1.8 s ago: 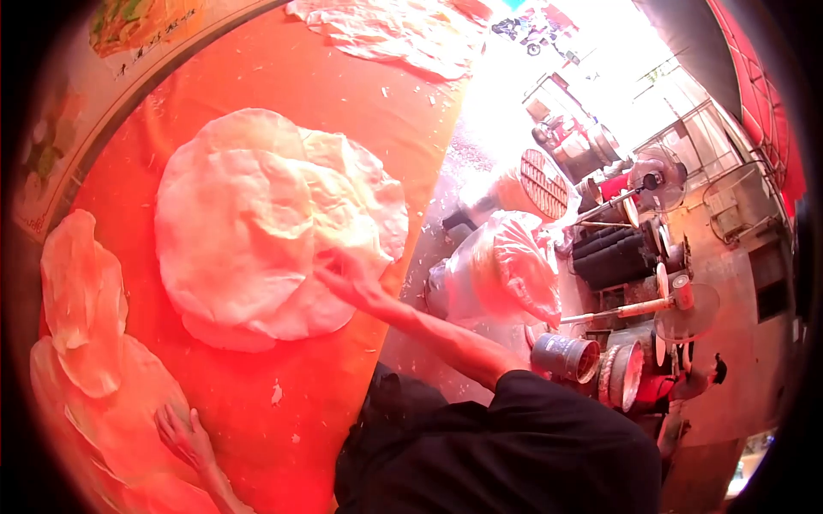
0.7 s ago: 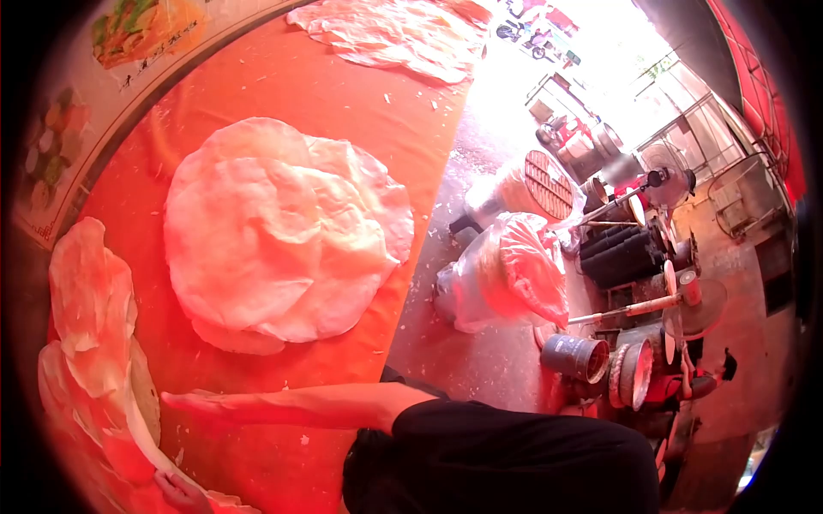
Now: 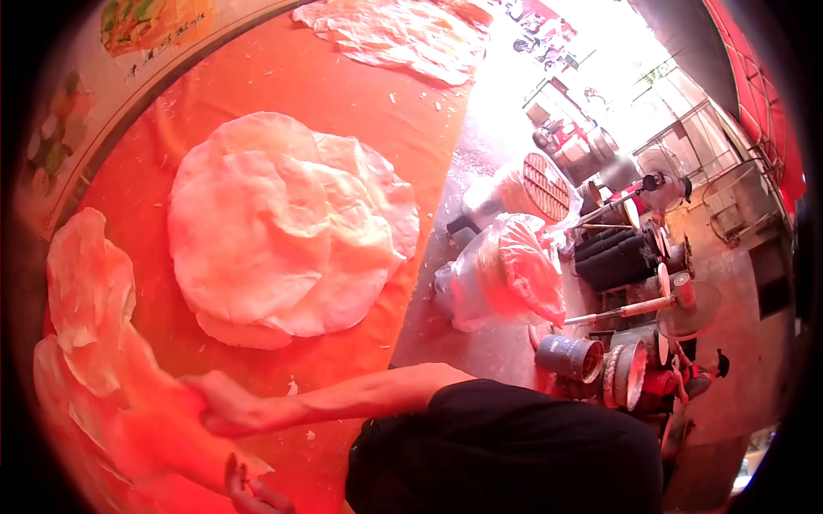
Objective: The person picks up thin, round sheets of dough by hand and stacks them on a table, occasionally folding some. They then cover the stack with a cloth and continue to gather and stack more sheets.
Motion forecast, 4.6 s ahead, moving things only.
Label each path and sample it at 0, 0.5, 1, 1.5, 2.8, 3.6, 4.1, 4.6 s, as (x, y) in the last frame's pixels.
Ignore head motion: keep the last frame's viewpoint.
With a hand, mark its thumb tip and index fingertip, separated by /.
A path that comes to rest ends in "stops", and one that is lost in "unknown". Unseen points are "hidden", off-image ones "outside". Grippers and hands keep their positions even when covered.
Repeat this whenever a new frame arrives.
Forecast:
thin round dough sheet: (174, 434) (178, 437) (118, 363) (228, 386) (225, 337) (251, 262) hidden hidden
thin round dough sheet: hidden hidden hidden hidden (264, 425) (213, 372) (247, 249) (247, 249)
left hand: (249, 479)/(241, 464) (289, 449)/(295, 436) (205, 451)/(205, 438) (262, 482)/(255, 468) (259, 490)/(247, 477) (222, 460)/(216, 432) (269, 474)/(264, 465) (299, 485)/(295, 475)
right hand: (198, 407)/(181, 390) (215, 460)/(180, 446) (149, 461)/(135, 448) (307, 345)/(293, 330) (229, 248)/(225, 250) (200, 348)/(188, 335) (255, 209)/(267, 175) (168, 460)/(162, 437)

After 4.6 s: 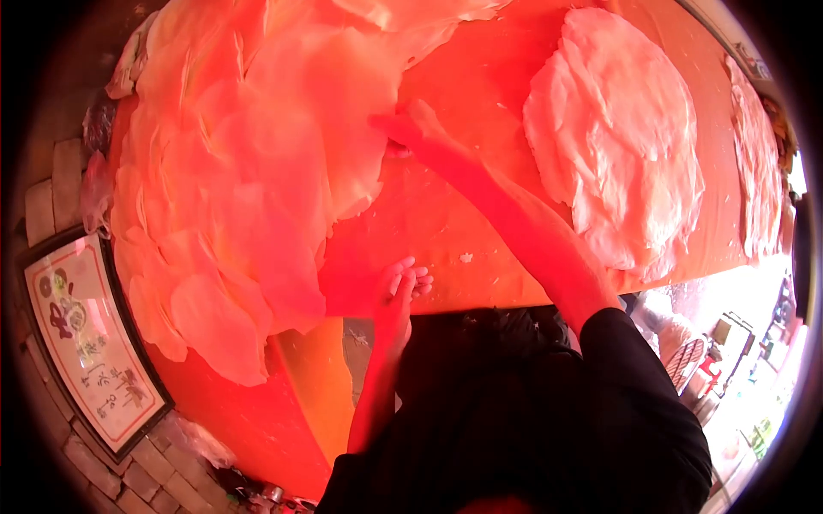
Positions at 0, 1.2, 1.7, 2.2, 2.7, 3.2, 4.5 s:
thin round dough sheet: (328, 128) (471, 121) (620, 143) (620, 143) hidden hidden hidden
thin round dough sheet: hidden (361, 180) (406, 184) (485, 96) (583, 111) (614, 126) (614, 126)
thin round dough sheet: outside outside outside outside outside outside (459, 210)
left hand: (407, 270)/(411, 260) (397, 213)/(398, 195) (348, 242)/(352, 222) (485, 161)/(508, 139) (424, 163)/(408, 140) (410, 158)/(399, 139) (401, 244)/(392, 213)
right hand: (362, 103)/(380, 87) (450, 199)/(451, 186) (697, 172)/(713, 171) (641, 150)/(626, 118) (637, 125)/(646, 114) (473, 17)/(466, 2) (459, 265)/(467, 255)

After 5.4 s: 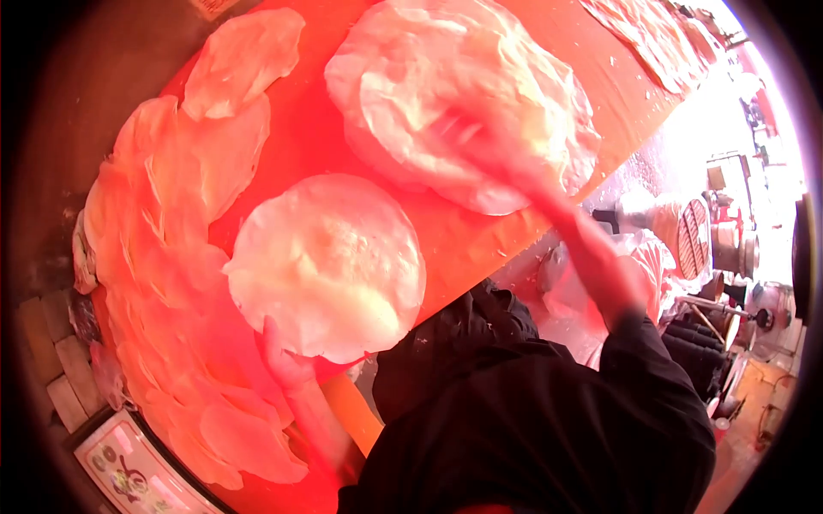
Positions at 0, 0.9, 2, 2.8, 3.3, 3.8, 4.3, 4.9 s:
thin round dough sheet: (328, 267) (410, 88) (442, 96) stops
thin round dough sheet: (242, 62) (242, 62) (242, 62) (308, 192) (315, 192) (320, 188) (326, 208) (335, 209)
left hand: (268, 320)/(274, 290) (425, 167)/(414, 142) (300, 200)/(286, 189) (272, 273)/(277, 256) (281, 266)/(285, 254) (292, 282)/(296, 273) (302, 288)/(304, 280) (304, 298)/(305, 293)
right hand: (432, 135)/(434, 116) (455, 90)/(473, 56) (217, 88)/(210, 82) (301, 275)/(302, 261) (298, 264)/(299, 256) (321, 229)/(322, 226) (334, 235)/(338, 232) (328, 220)/(333, 217)

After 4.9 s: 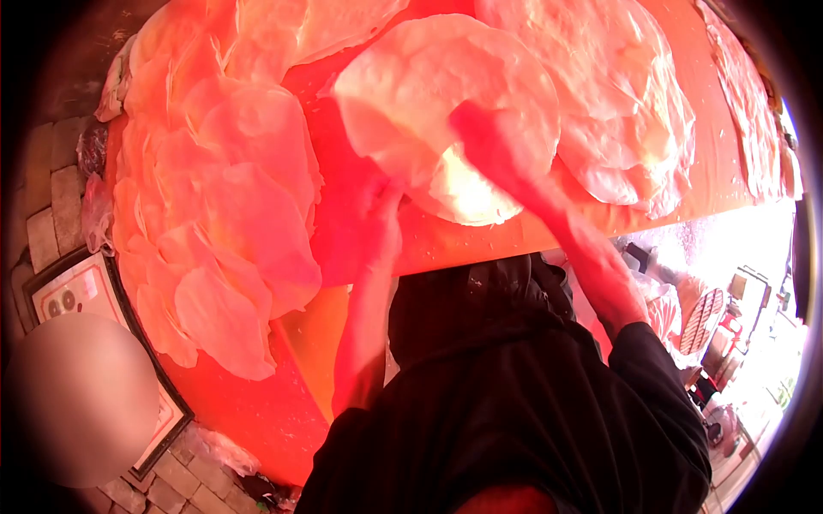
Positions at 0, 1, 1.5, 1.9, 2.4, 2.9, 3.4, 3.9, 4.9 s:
thin round dough sheet: (447, 109) (593, 48) (593, 48) (593, 48) hidden hidden hidden hidden hidden
thin round dough sheet: hidden (429, 124) (527, 41) (623, 10) (566, 48) (566, 48) (566, 48) (566, 48) hidden
thin round dough sheet: hidden hidden hidden hidden (260, 166) (239, 191) (303, 156) (346, 145) (573, 48)
thin round dough sheet: hidden hidden hidden hidden hidden hidden (247, 250) (237, 225) (321, 102)
left hand: (382, 183)/(383, 178) (348, 189)/(351, 176) (427, 62)/(436, 53) (422, 164)/(420, 153) (439, 215)/(433, 205) (356, 299)/(357, 289) (323, 298)/(316, 289) (289, 251)/(285, 254) (361, 186)/(342, 169)
right hand: (467, 112)/(469, 112) (727, 130)/(730, 129) (575, 41)/(561, 20) (679, 72)/(674, 71) (590, 79)/(583, 64) (280, 201)/(285, 192) (361, 138)/(367, 146) (443, 125)/(432, 157) (348, 182)/(346, 170)

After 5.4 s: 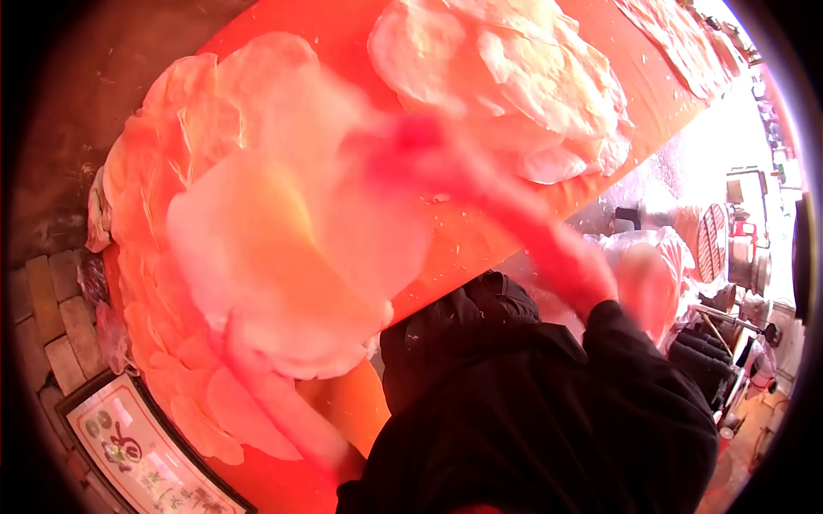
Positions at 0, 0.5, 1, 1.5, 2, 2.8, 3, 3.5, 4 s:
thin round dough sheet: (337, 161) (547, 66) hidden hidden hidden hidden hidden hidden hidden
thin round dough sheet: (264, 272) (328, 148) (402, 50) (454, 59) (454, 59) (454, 59) (454, 59) (454, 59) hidden
thin round dough sheet: (268, 96) (268, 96) (268, 96) (268, 96) (257, 105) (331, 177) (319, 173) (309, 93) (448, 40)
thin round dough sheet: hidden hidden hidden hidden hidden hidden hidden (336, 203) (325, 177)

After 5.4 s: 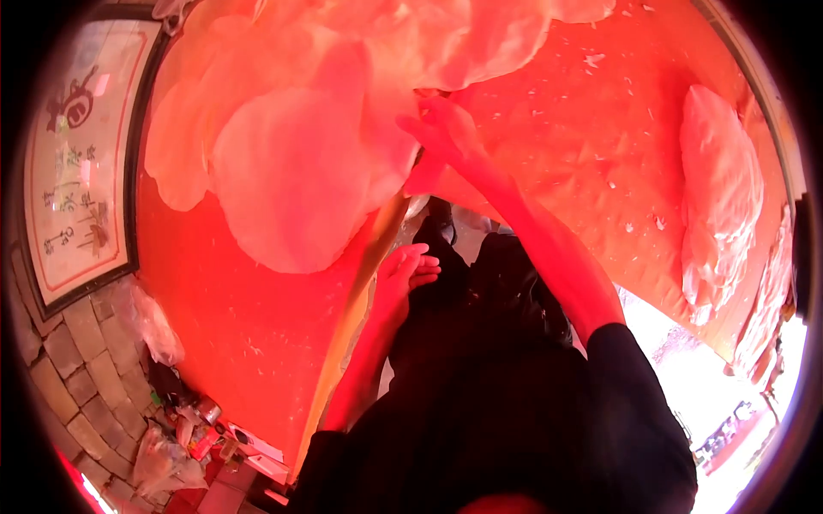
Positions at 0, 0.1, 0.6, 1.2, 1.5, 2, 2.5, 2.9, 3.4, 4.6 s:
thin round dough sheet: (379, 109) (374, 110) (486, 138) (570, 147) (570, 149) (573, 150) (701, 166) (745, 217) hidden hidden
thin round dough sheet: hidden hidden hidden hidden hidden hidden (599, 184) (641, 210) (687, 167) (693, 176)
thin round dough sheet: (291, 180) (291, 180) (291, 180) (291, 180) (291, 180) (291, 180) (291, 180) (291, 180) (291, 180) (337, 168)
left hand: (414, 253)/(427, 248) (400, 256)/(414, 251) (397, 202)/(427, 186) (513, 183)/(521, 178) (515, 188)/(519, 185) (507, 195)/(514, 176) (467, 180)/(472, 173) (493, 164)/(501, 162) (568, 168)/(574, 164) (369, 221)/(397, 211)
right hand: (404, 134)/(410, 121) (377, 128)/(386, 119) (585, 148)/(580, 158) (546, 234)/(557, 196) (541, 234)/(546, 205) (541, 210)/(544, 191) (751, 235)/(746, 225) (738, 258)/(749, 252) (740, 204)/(735, 195) (405, 160)/(406, 164)

